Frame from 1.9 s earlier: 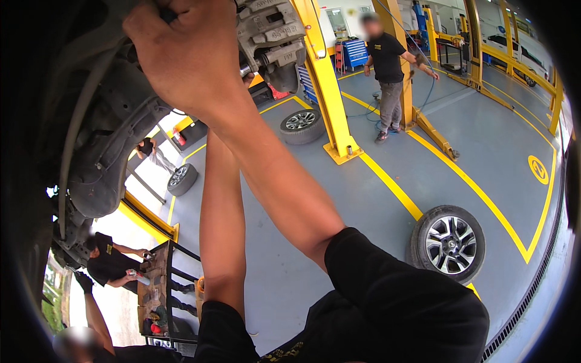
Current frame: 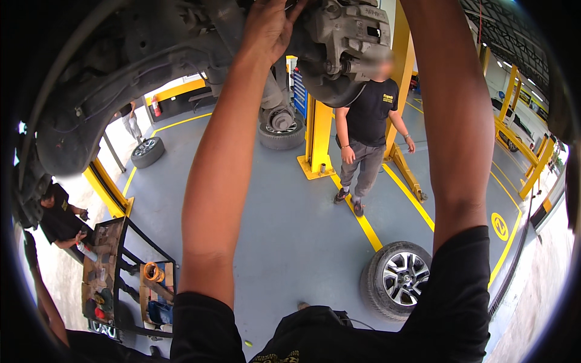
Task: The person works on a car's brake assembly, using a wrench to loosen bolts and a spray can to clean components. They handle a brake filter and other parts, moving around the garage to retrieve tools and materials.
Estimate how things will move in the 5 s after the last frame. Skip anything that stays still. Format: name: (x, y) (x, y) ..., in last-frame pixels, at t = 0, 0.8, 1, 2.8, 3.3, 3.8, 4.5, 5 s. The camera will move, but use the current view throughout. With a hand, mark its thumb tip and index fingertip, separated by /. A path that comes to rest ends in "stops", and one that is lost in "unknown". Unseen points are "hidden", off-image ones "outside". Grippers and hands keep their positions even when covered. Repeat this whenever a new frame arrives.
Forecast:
ratchet wrench with dark teal handle: hidden hidden hidden (317, 50) (334, 44) (342, 38) (344, 43) (315, 78)
left hand: outside outside outside (287, 54)/(313, 62) (290, 52)/(318, 61) (288, 53)/(314, 64) (288, 53)/(314, 61) (196, 113)/(214, 96)

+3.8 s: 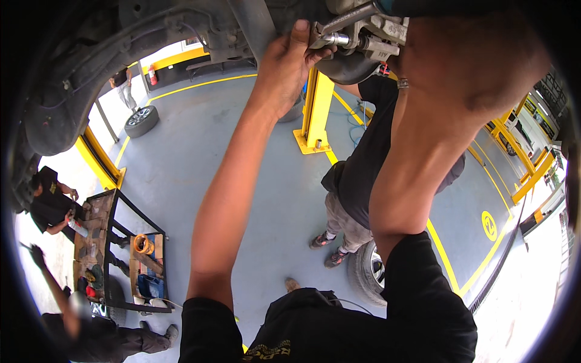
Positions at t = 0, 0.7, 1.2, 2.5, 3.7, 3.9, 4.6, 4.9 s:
ratchet wrench with dark teal handle: (363, 12) (374, 14) (302, 31) (473, 312) (470, 236) (466, 220) (427, 160) (399, 133)
left hand: (300, 19)/(328, 35) (300, 20)/(328, 31) (189, 79)/(212, 61) (359, 310)/(348, 310) (456, 273)/(454, 277) (458, 247)/(457, 251) (415, 157)/(415, 161) (407, 153)/(409, 156)

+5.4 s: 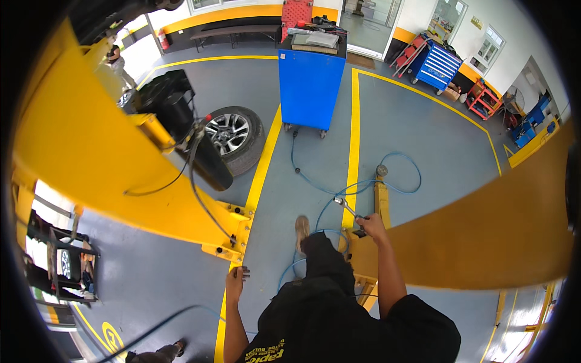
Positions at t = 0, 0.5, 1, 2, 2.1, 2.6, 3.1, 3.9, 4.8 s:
ratchet wrench with dark teal handle: (351, 211) (369, 119) (351, 54) (343, 67) (343, 67) (343, 67) hidden hidden hidden
orange air blow gun with long nozzle: hidden hidden (319, 14) (313, 15) (317, 12) outside (324, 35) (301, 124) (309, 75)
blue air hose: (325, 191) (325, 191) (325, 191) (325, 191) (325, 191) (325, 191) (325, 191) (316, 216) (358, 130)
left hand: (239, 267)/(246, 269) (255, 192)/(256, 197) (275, 135)/(278, 137) (350, 120)/(352, 124) (352, 120)/(354, 125) (344, 119)/(346, 127) (296, 141)/(296, 145) (302, 157)/(302, 161) (355, 80)/(352, 85)
right hand: (357, 220)/(361, 225) (374, 105)/(374, 112) (350, 47)/(352, 53) (313, 22)/(311, 21) (315, 17)/(313, 16) outside (396, 50)/(402, 48) (321, 132)/(318, 133) (315, 66)/(321, 74)

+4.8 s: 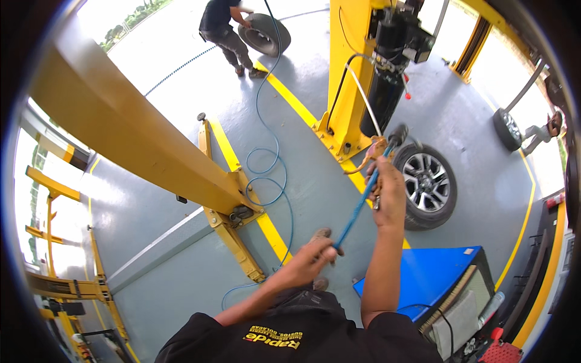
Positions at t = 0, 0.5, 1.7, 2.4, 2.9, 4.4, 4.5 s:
orange air blow gun with long nozzle: (377, 148) (280, 173) (525, 333) hidden outside (486, 362) (503, 346)
blue air hose: (272, 177) (244, 174) (279, 188) (306, 221) (333, 243) (319, 232) (344, 245)
left hand: (333, 244)/(332, 240) (422, 246)/(401, 194) (441, 295)/(449, 274) outside outside (459, 317)/(468, 294) (451, 312)/(461, 292)
right hand: (383, 158)/(368, 166) (265, 226)/(271, 210) unknown

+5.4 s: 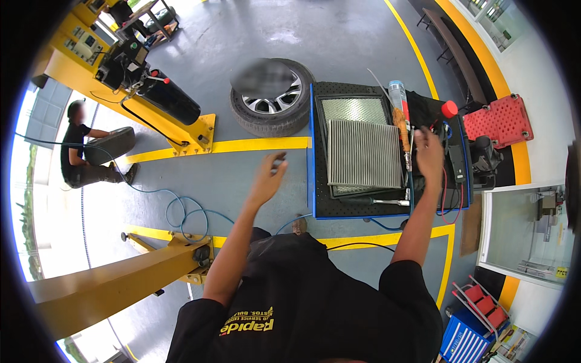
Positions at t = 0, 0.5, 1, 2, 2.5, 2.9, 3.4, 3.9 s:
orange air blow gun with long nozzle: (399, 121) (399, 121) (399, 121) (399, 121) (399, 121) (399, 121) (399, 121) (424, 146)
blue air hose: (187, 216) (187, 216) (187, 216) (187, 216) (187, 216) (187, 216) (187, 216) (172, 229)
left hand: (285, 165)/(282, 153) (185, 223)/(187, 219) (156, 217)/(159, 215) (149, 208)/(152, 206) (144, 206)/(148, 204) (154, 187)/(159, 184) (281, 135)/(285, 126) (356, 148)/(341, 119)
right hand: (420, 131)/(424, 127) (426, 271)/(391, 233) (159, 220)/(155, 206) (110, 176)/(111, 168) (108, 163)/(109, 155) (124, 155)/(129, 141) (416, 151)/(430, 152) (413, 155)/(418, 151)

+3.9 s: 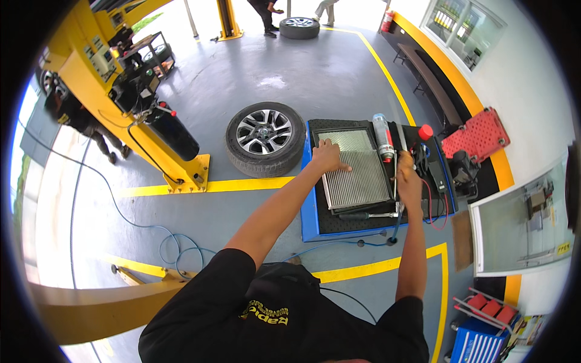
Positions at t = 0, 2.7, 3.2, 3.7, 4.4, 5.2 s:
orange air blow gun with long nozzle: (406, 162) hidden hidden (33, 190) (77, 268) (116, 306)
blue air hose: (180, 251) hidden (121, 251) (116, 250) (126, 258) (150, 296)
grey pleated cabin air filter: (355, 179) (96, 282) (126, 264) (195, 202) (229, 177) (272, 255)
left hand: (350, 172)/(334, 150) (89, 277)/(93, 286) (115, 262)/(123, 272) (187, 203)/(201, 203) (225, 173)/(236, 169) (270, 252)/(285, 250)

